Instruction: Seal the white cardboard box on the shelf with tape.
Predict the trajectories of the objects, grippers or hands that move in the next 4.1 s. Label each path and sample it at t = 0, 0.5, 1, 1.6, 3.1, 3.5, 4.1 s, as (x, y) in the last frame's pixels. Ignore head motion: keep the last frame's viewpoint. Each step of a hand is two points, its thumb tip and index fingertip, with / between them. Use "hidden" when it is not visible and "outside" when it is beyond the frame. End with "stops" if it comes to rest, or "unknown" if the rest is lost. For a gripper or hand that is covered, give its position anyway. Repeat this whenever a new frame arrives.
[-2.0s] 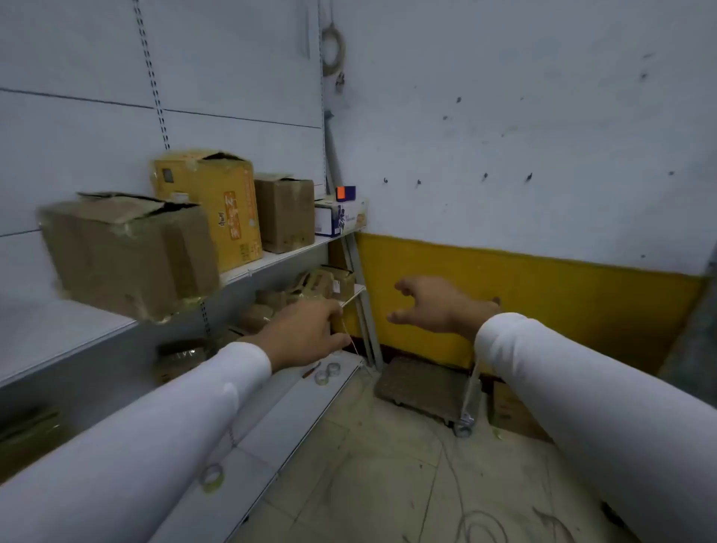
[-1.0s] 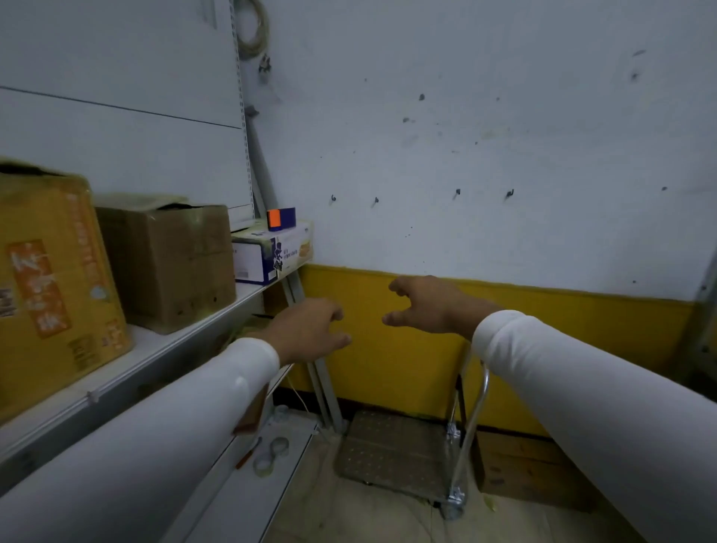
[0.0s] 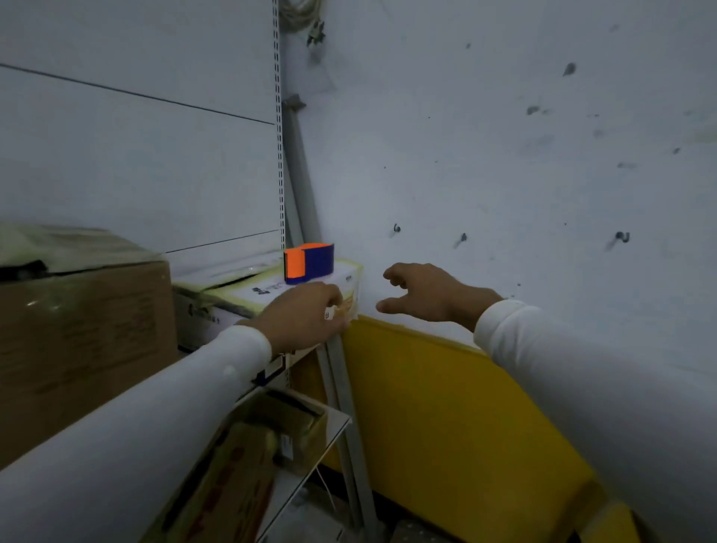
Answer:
blue and orange tape dispenser: (309, 262) (309, 262) (308, 262) (316, 266) (308, 268) (299, 270) (292, 253)
left hand: (352, 319)/(342, 299) (298, 283)/(285, 269) (279, 286)/(260, 275) (277, 289)/(261, 281) (273, 269)/(283, 267) (255, 269)/(263, 275) (241, 255)/(247, 267)
right hand: (375, 305)/(385, 274) (326, 266)/(326, 250) (315, 276)/(307, 260) (322, 281)/(317, 267) (319, 278)/(306, 272) (308, 278)/(300, 274) (296, 256)/(293, 260)

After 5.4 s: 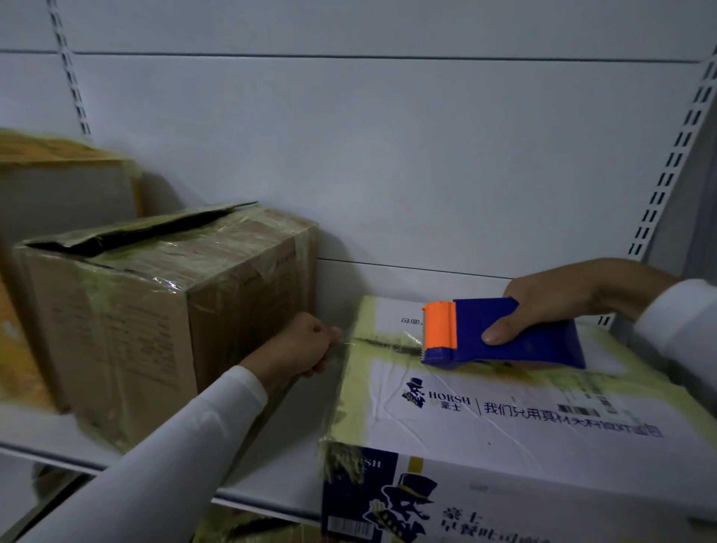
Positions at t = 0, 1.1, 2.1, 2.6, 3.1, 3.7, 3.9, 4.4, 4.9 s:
blue and orange tape dispenser: (499, 333) (496, 343) (645, 394) outside outside outside outside outside outside
left hand: (339, 325)/(330, 351) (394, 326)/(389, 339) (423, 347)/(423, 333) (420, 356)/(427, 331) (421, 360)/(426, 332) (601, 442)/(601, 407) (595, 444)/(600, 413) (586, 468)/(598, 429) outside/(677, 529)
right hand: (488, 341)/(503, 351) (487, 352)/(504, 364) (624, 397)/(641, 411) unknown

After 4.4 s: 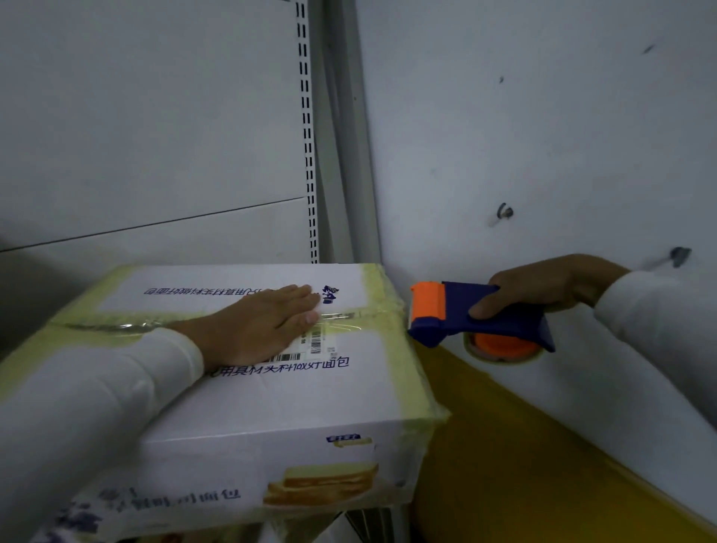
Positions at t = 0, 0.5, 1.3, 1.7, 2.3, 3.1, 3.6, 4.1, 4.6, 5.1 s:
blue and orange tape dispenser: (478, 317) (475, 330) (503, 351) (506, 345) (509, 303) (471, 277) (461, 285) (460, 312) (484, 334) (520, 375)
white printed cardboard box: (230, 394) (230, 394) (230, 394) (230, 394) (230, 394) (230, 394) (230, 394) (279, 417) (280, 430) (312, 400)
left hand: (314, 316)/(320, 291) (383, 311)/(364, 319) (382, 320)/(380, 291) (396, 337)/(411, 340) (372, 306)/(369, 270) (367, 306)/(340, 273) (355, 324)/(354, 285) (335, 356)/(298, 317) (305, 356)/(255, 302) (303, 346)/(279, 296)
right hand: (476, 325)/(490, 331) (473, 338)/(481, 343) (472, 367)/(511, 345) (479, 349)/(530, 344) (488, 305)/(526, 318) (460, 272)/(475, 284) (456, 285)/(469, 302) (460, 316)/(464, 335) (482, 336)/(488, 370) (560, 391)/(521, 408)

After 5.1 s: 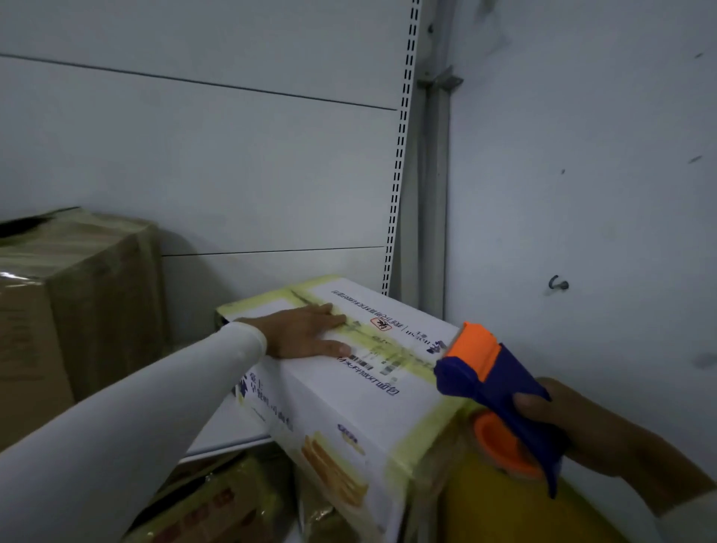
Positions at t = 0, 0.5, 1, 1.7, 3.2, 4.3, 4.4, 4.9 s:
blue and orange tape dispenser: (502, 401) (353, 416) (317, 424) (419, 370) (408, 381) (402, 392) (402, 391) (470, 387)
white printed cardboard box: (350, 392) (322, 390) (302, 398) stops
left hand: (352, 352)/(345, 317) (290, 353)/(298, 332) (263, 380)/(261, 382) (305, 341)/(318, 336) (151, 432)/(161, 436) (299, 434)/(293, 375) (289, 431)/(291, 373) (270, 447)/(278, 378)
right hand: (520, 410)/(506, 435) (366, 432)/(351, 433) (315, 427)/(316, 437) (417, 386)/(427, 383) (399, 395)/(407, 393) (385, 404)/(399, 402) (386, 405)/(396, 401) (467, 403)/(475, 401)

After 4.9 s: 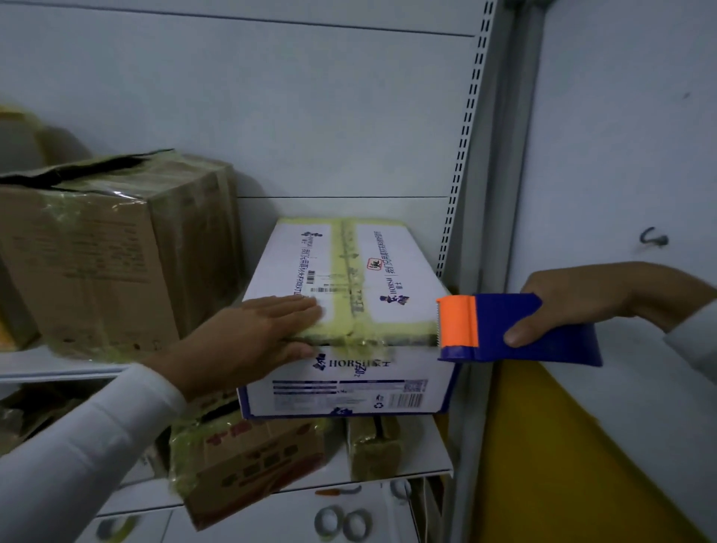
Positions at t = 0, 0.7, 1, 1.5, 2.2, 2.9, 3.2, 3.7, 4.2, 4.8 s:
blue and orange tape dispenser: (518, 329) (588, 330) (579, 336) (550, 368) (587, 304) (550, 309) (603, 295) (586, 320) (553, 316) (523, 313)
white printed cardboard box: (347, 316) (347, 316) (347, 316) (347, 316) (355, 323) (354, 293) (385, 313) (385, 323) (403, 308) (403, 319)
left hand: (314, 351)/(327, 302) (416, 338)/(420, 300) (422, 338)/(414, 312) (483, 336)/(458, 313) (464, 395)/(457, 337) (374, 311)/(359, 283) (370, 330)/(364, 307) (462, 382)/(460, 324) (407, 380)/(418, 341) (373, 336)/(372, 292)
right hand: (510, 342)/(522, 346) (578, 340)/(604, 347) (558, 342)/(587, 348) (518, 372)/(569, 366) (569, 303)/(613, 323) (534, 308)/(561, 325) (583, 292)/(627, 313) (571, 318)/(604, 336) (540, 312)/(575, 331) (516, 313)/(538, 333)

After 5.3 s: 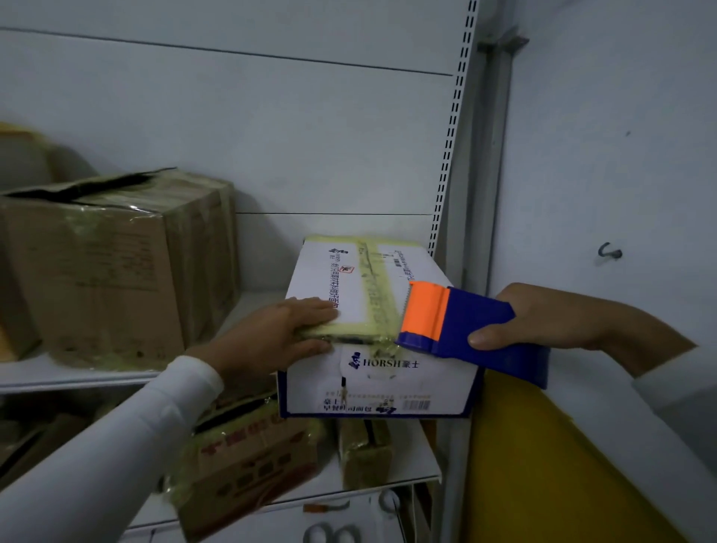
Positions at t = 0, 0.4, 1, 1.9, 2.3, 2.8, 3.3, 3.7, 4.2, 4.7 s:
blue and orange tape dispenser: (474, 331) (415, 338) (403, 348) (456, 340) (462, 338) (463, 338) (452, 336) (499, 348) (495, 362) (595, 386)
left hand: (330, 344)/(339, 306) (342, 320)/(362, 318) (290, 322)/(301, 337) (267, 330)/(274, 344) (288, 330)/(292, 318) (307, 340)/(310, 317) (341, 338)/(348, 305) (310, 340)/(320, 313) (404, 354)/(404, 305) (402, 359)/(409, 328)
right hand: (472, 335)/(472, 345) (421, 350)/(415, 347) (401, 357)/(399, 356) (440, 342)/(456, 352) (440, 345)/(471, 354) (444, 344)/(477, 351) (437, 343)/(448, 350) (483, 356)/(519, 363) (486, 369)/(513, 375) (576, 394)/(606, 406)

